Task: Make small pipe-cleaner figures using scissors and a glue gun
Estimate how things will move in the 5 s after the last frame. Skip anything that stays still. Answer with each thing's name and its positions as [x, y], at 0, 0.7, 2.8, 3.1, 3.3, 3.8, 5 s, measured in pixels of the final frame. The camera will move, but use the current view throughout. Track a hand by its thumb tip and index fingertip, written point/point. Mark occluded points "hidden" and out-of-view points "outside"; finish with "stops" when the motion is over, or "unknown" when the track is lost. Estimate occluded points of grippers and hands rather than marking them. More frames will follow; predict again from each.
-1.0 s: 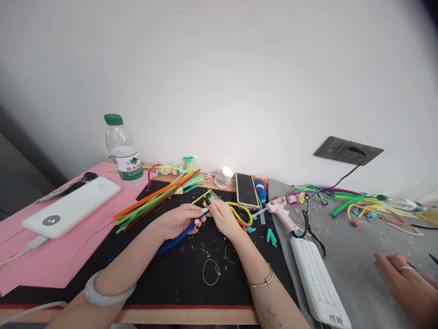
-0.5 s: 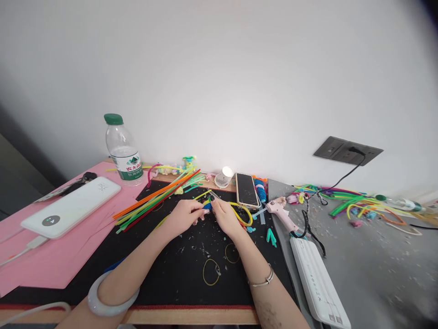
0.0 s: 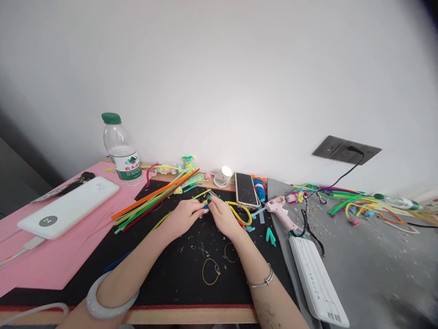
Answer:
bunch of blue pipe cleaners: [204, 208] [180, 221] [185, 189] [187, 191] [187, 191] [173, 219] [172, 217]
scissors with red and yellow handles: [234, 210] [224, 210] hidden hidden [211, 214] stops
left hand: [206, 208]/[203, 219] [200, 197]/[201, 207] [183, 192]/[185, 187] [185, 193]/[187, 190] [188, 194]/[188, 190] [197, 192]/[195, 196] [195, 192]/[191, 202]
right hand: [211, 201]/[212, 210] [234, 216]/[230, 206] unknown

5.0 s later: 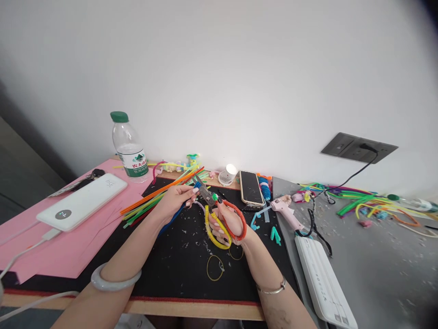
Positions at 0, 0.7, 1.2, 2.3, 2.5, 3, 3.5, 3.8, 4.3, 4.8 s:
bunch of blue pipe cleaners: [177, 214] [203, 194] [209, 209] [205, 203] [204, 204] [181, 236] [182, 242] [182, 244] [184, 240] [182, 238]
scissors with red and yellow handles: [217, 211] [225, 204] [228, 200] stops
left hand: [200, 190]/[195, 199] [204, 197]/[201, 208] [213, 212]/[208, 223] [206, 203]/[200, 213] [204, 197]/[199, 208] [210, 199]/[203, 206] [213, 199]/[206, 206] [212, 199]/[209, 205] [210, 195]/[207, 204] [208, 194]/[202, 202]
right hand: [216, 197]/[218, 225] [225, 205]/[230, 206] [213, 204]/[217, 209] [213, 204]/[210, 209] [209, 206]/[207, 213] [206, 208]/[204, 218] [205, 209]/[201, 215] [203, 210]/[198, 211] [204, 208]/[197, 209] [206, 208]/[203, 207]

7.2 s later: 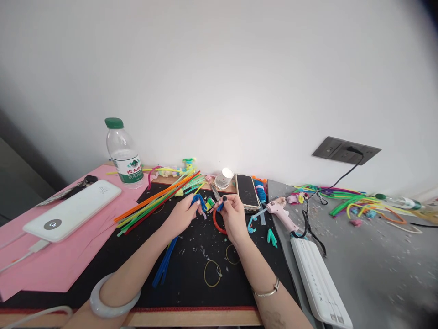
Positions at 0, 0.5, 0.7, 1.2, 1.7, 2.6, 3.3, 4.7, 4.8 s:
bunch of blue pipe cleaners: hidden [169, 254] [170, 252] [172, 237] [173, 239] [179, 240] [178, 244] [181, 248] [180, 249]
right hand: [223, 198]/[224, 200] [207, 212]/[207, 211] [212, 208]/[213, 207] [193, 197]/[194, 196] [199, 191]/[203, 198] [206, 203]/[207, 200] [206, 196]/[206, 200] [197, 214]/[194, 198] [201, 207]/[194, 201]

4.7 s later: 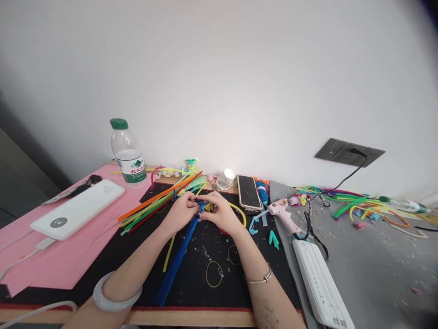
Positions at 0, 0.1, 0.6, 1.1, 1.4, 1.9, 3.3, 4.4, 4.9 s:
bunch of blue pipe cleaners: [183, 248] [183, 249] [197, 244] [187, 241] [187, 241] [184, 239] stops
scissors with red and yellow handles: [231, 208] [231, 208] [231, 208] [231, 208] [231, 208] [231, 208] [231, 200] [226, 219] [225, 216]
left hand: [206, 207]/[194, 202] [206, 207]/[195, 202] [210, 206]/[208, 209] [200, 192]/[198, 204] [201, 193]/[196, 204] [197, 192]/[195, 201] [200, 192]/[202, 200] [195, 186]/[193, 196] [205, 194]/[198, 206]
right hand: [200, 214]/[196, 199] [203, 207]/[197, 201] [208, 201]/[206, 200] [205, 204]/[197, 205] [198, 206]/[190, 205] [197, 212]/[187, 205] [226, 201]/[231, 211] [232, 203]/[226, 239] [230, 202]/[224, 237]

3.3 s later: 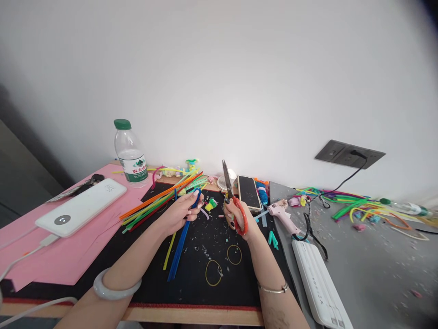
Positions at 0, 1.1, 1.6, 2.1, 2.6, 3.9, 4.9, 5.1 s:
scissors with red and yellow handles: [231, 199] [225, 218] [225, 215] [218, 213] [227, 203] [222, 202] stops
left hand: [201, 192]/[203, 200] [196, 186]/[194, 196] [206, 194]/[198, 206] [203, 191]/[198, 201] [201, 190]/[198, 202] [211, 208]/[214, 218] [216, 217]/[213, 224] [216, 216]/[211, 225]
right hand: [226, 201]/[231, 211] [232, 203]/[226, 238] [230, 202]/[224, 237] [223, 204]/[223, 232] [228, 198]/[228, 219] [218, 205]/[220, 208] stops

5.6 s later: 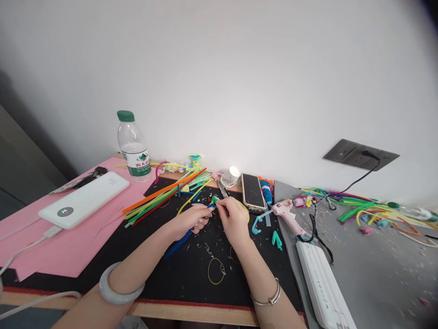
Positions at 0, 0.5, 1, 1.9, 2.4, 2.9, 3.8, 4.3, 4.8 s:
bunch of blue pipe cleaners: [186, 237] [192, 239] [196, 237] [193, 226] [201, 205] [206, 203] [216, 224] [211, 187] [203, 177]
left hand: [219, 208]/[206, 216] [212, 198]/[202, 211] [211, 200]/[205, 206] [202, 185]/[196, 196] [201, 187]/[201, 193] [213, 196]/[215, 200] [216, 226]/[214, 237] [203, 198]/[197, 207] [198, 188]/[195, 195]
right hand: [220, 204]/[216, 208] [206, 210]/[202, 219] [202, 213]/[197, 216] [214, 206]/[217, 218] [203, 216]/[201, 211] [205, 207]/[207, 214] [215, 226]/[219, 236] [238, 201]/[236, 197] [232, 214]/[236, 210]

